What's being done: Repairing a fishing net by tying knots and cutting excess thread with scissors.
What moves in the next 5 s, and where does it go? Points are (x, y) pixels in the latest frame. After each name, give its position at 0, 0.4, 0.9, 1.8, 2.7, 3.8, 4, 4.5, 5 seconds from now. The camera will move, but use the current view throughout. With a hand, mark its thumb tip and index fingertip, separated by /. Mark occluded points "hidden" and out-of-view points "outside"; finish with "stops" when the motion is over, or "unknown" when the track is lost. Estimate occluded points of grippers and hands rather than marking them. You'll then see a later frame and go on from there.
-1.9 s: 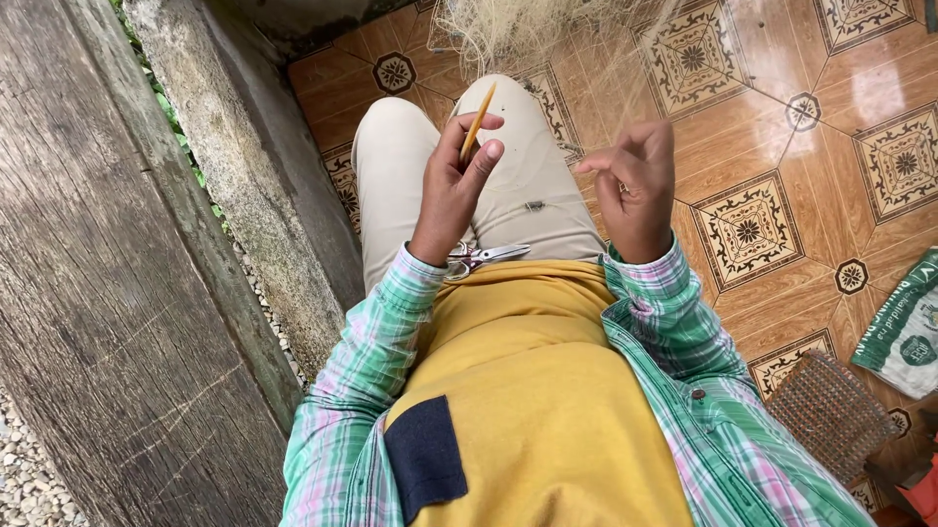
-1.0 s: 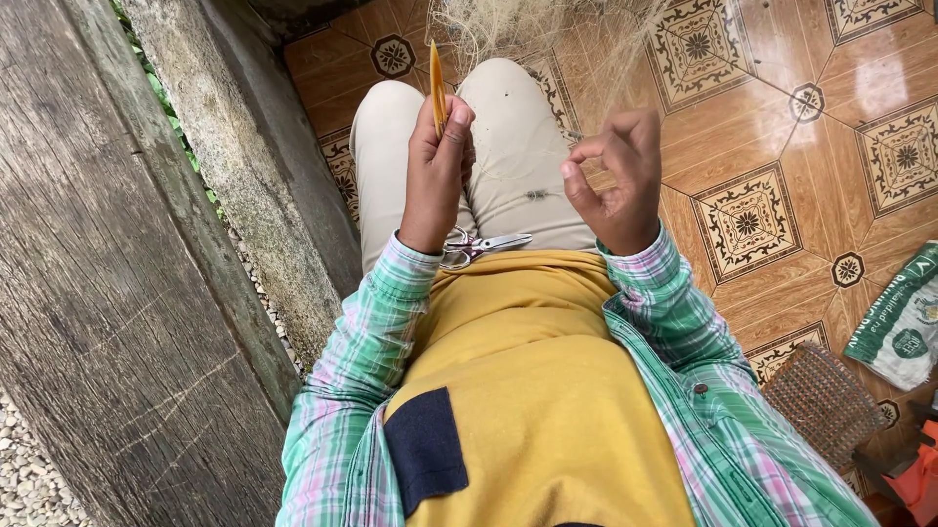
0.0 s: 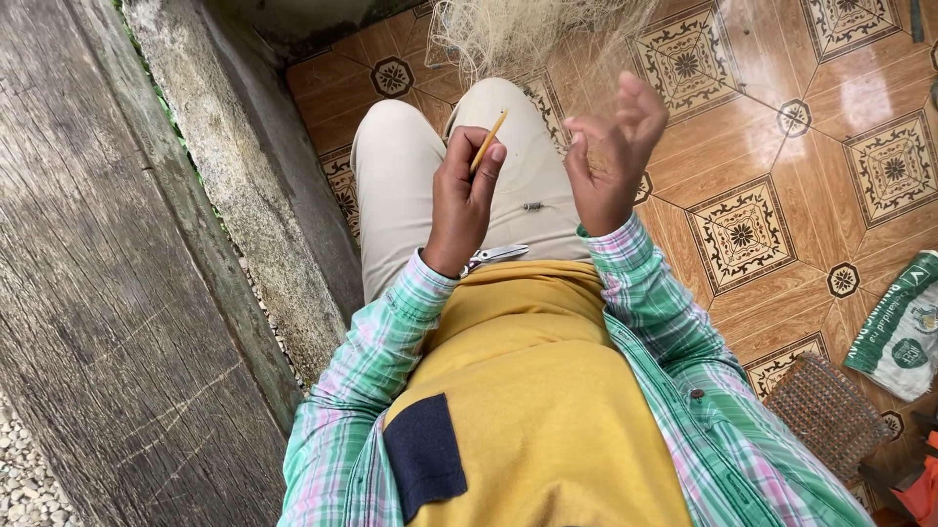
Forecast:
orange netting needle: (487, 143) (493, 146) (493, 145) (487, 159) (495, 121) (531, 168) (549, 176) (559, 179) (571, 191)
white nylon fishing net: (531, 29) (535, 29) (535, 32) (534, 22) (535, 21) (535, 22) (535, 23) (534, 20) outside
left hand: (498, 147)/(495, 158) (501, 147)/(499, 155) (504, 147)/(501, 155) (500, 155)/(501, 162) (483, 140)/(483, 124) (514, 176)/(512, 163) (517, 182)/(533, 173) (524, 177)/(539, 176) (548, 194)/(560, 182)
right hand: (587, 130)/(571, 120) (561, 137)/(536, 130) (561, 143)/(528, 131) (532, 154)/(529, 139) (556, 154)/(557, 150) (535, 171)/(542, 169) (530, 178)/(537, 177) (524, 186)/(538, 186) (540, 199)/(554, 195)

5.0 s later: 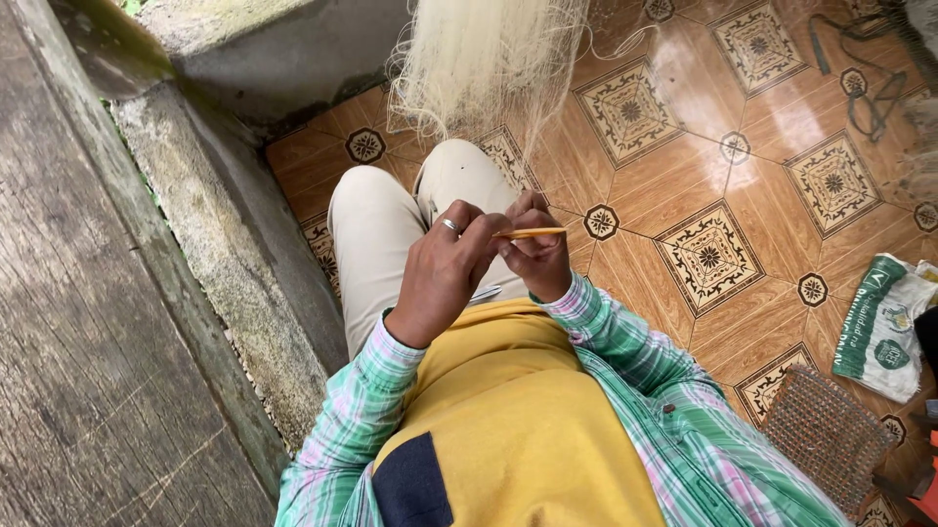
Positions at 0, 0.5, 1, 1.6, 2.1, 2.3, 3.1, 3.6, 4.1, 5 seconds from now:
orange netting needle: (520, 233) (526, 241) (525, 238) (536, 277) (550, 292) (558, 306) (589, 314) (583, 283) (563, 258) (604, 343)
white nylon fishing net: (491, 59) (501, 39) (507, 40) (498, 43) (479, 77) (477, 80) (465, 94) (466, 99) (470, 103) (469, 110)
left hand: (501, 238)/(509, 227) (512, 246)/(516, 233) (503, 243)/(513, 230) (518, 262)/(526, 257) (545, 284)/(556, 279) (552, 292)/(564, 286) (563, 300)/(577, 288) (547, 282)/(564, 275) (542, 268)/(542, 266) (573, 323)/(587, 322)
right hand: (497, 243)/(510, 238) (502, 249)/(515, 245) (488, 255)/(503, 251) (485, 257)/(482, 246) (506, 224)/(487, 226) (512, 222)/(492, 222) (520, 218)/(517, 213) (539, 207)/(540, 202) (539, 204)/(539, 196) (522, 202)/(526, 197)

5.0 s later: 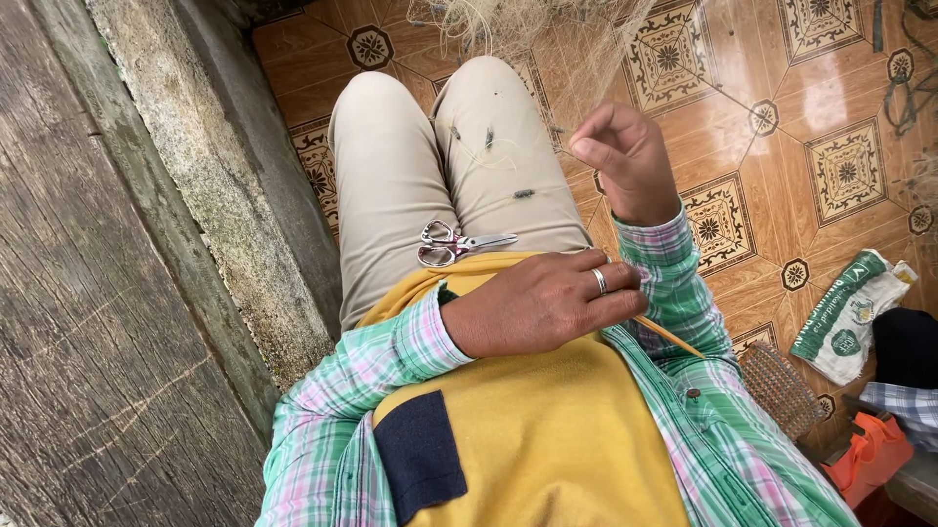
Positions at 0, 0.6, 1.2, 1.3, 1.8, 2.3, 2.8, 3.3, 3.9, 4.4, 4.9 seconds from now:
orange netting needle: (654, 328) (660, 356) (666, 377) (660, 364) (565, 336) (550, 187) (543, 162) (560, 158) (604, 166) (665, 286) (691, 380)
white nylon fishing net: (531, 18) (528, 23) (530, 21) (532, 20) outside outside outside outside outside outside outside
left hand: (622, 301)/(636, 302) (630, 324)/(647, 328) (630, 342)/(649, 341) (628, 330)/(648, 331) (557, 327)/(574, 307) (517, 195)/(534, 183) (515, 172)/(525, 166) (533, 166)/(528, 148) (593, 177)/(597, 146) (691, 342)/(681, 351) (678, 357)/(697, 345)
right hand: (571, 147)/(575, 141) (554, 151)/(562, 146) (560, 145)/(569, 142) (571, 141)/(577, 138) (607, 136)/(609, 131) (602, 139)/(607, 135) (576, 167)/(582, 160) (563, 176)/(571, 167) (564, 181)/(563, 154) (562, 151)/(564, 148) (602, 133)/(601, 129)

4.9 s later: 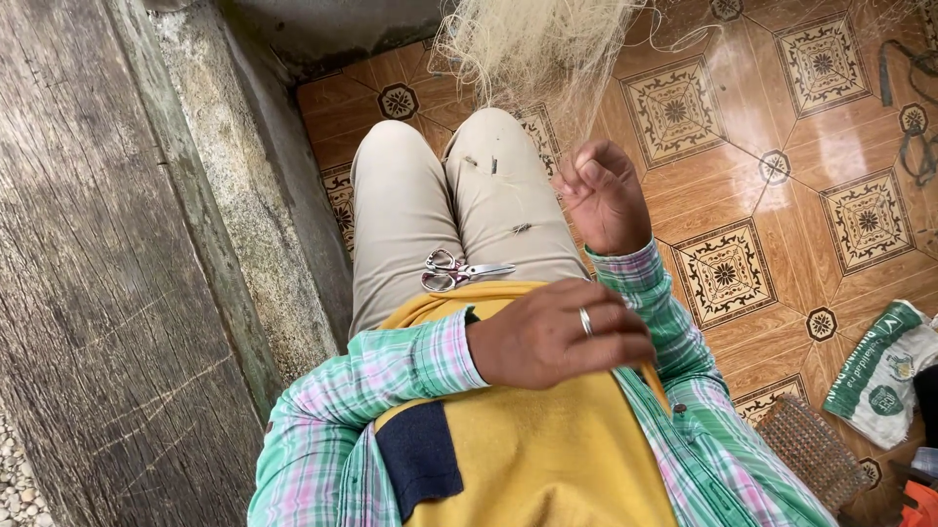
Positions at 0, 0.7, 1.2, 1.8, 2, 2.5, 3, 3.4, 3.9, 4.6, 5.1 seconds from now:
orange netting needle: (649, 376) (550, 225) (541, 188) (535, 186) (538, 242) (552, 218) (540, 257) (573, 299) (603, 305) (544, 269) (522, 249)
white nylon fishing net: (533, 45) (536, 48) (530, 46) (531, 47) (534, 48) (532, 56) (530, 63) (524, 64) (525, 63) (529, 65) (533, 68)
left hand: (636, 354)/(655, 345) (553, 215)/(550, 193) (544, 184)/(532, 130) (532, 183)/(542, 166) (527, 258)/(547, 237) (559, 240)/(556, 198) (538, 257)/(521, 230) (562, 269)/(559, 270) (590, 298)/(596, 287) (551, 253)/(533, 221) (532, 229)/(513, 228)
right hand: (583, 167)/(583, 164) (600, 160)/(597, 156) (580, 171)/(578, 166) (570, 169)/(571, 166) (568, 171)/(569, 167) (555, 175)/(560, 168) (547, 182)/(551, 180) (546, 187)/(549, 185) (554, 186)/(556, 186) (549, 197)/(552, 194) (556, 205)/(557, 202)

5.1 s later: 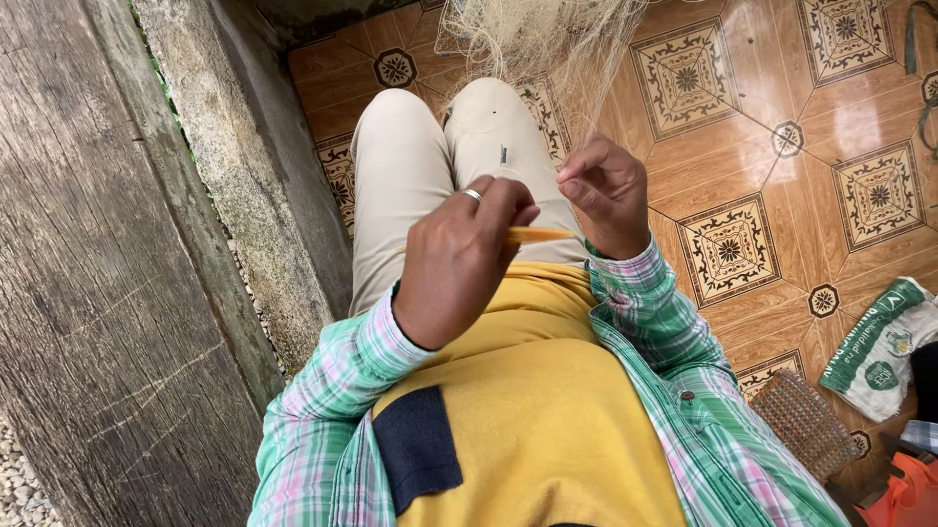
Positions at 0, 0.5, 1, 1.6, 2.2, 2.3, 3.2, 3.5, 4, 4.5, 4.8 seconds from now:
orange netting needle: (528, 234) (497, 197) (512, 237) (487, 196) (481, 188) (473, 178) (494, 195) (524, 231) (526, 230) (514, 217) (519, 225)
white nylon fishing net: (542, 31) (540, 35) (533, 34) (535, 36) (534, 38) (533, 38) stops
left hand: (539, 212)/(519, 211) (514, 180)/(502, 181) (542, 216)/(538, 214) (521, 181)/(512, 186) (520, 177)/(513, 182) (514, 172)/(509, 177) (523, 173)/(520, 156) (543, 191)/(546, 188) (530, 188)/(540, 183) (529, 183)/(527, 186) (531, 186)/(535, 184)
right hand: (563, 184)/(564, 180) (556, 186)/(558, 184) (554, 190)/(557, 185) (565, 190)/(557, 188) (564, 193)/(554, 190) (569, 190)/(554, 190) (561, 173)/(561, 181) (555, 166)/(555, 179) (546, 166)/(549, 179) stops

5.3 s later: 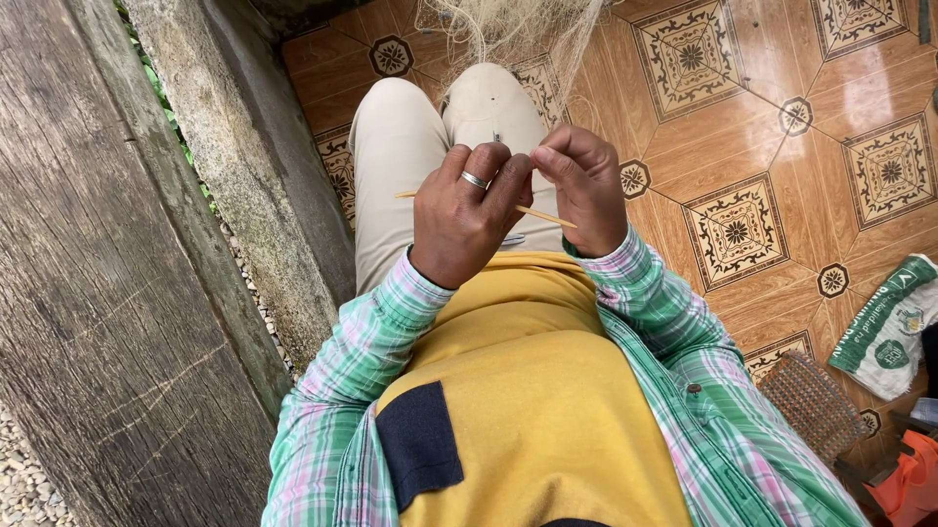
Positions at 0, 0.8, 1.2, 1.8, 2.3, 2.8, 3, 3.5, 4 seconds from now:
orange netting needle: (519, 209) (490, 190) (479, 184) (501, 209) (504, 211) (477, 185) (464, 180) (493, 186) (474, 173)
left hand: (533, 174)/(524, 166) (513, 167)/(516, 168) (522, 172)/(520, 169) (530, 179)/(530, 161) (523, 172)/(522, 178) (513, 177)/(508, 176) (523, 179)/(507, 166) (530, 179)/(522, 175) (515, 158)/(506, 137)
right hand: (540, 148)/(547, 169) (537, 162)/(524, 165) (530, 177)/(530, 171) (551, 163)/(554, 161) (539, 169)/(546, 165) (535, 167)/(537, 162) (551, 161)/(551, 158) stops

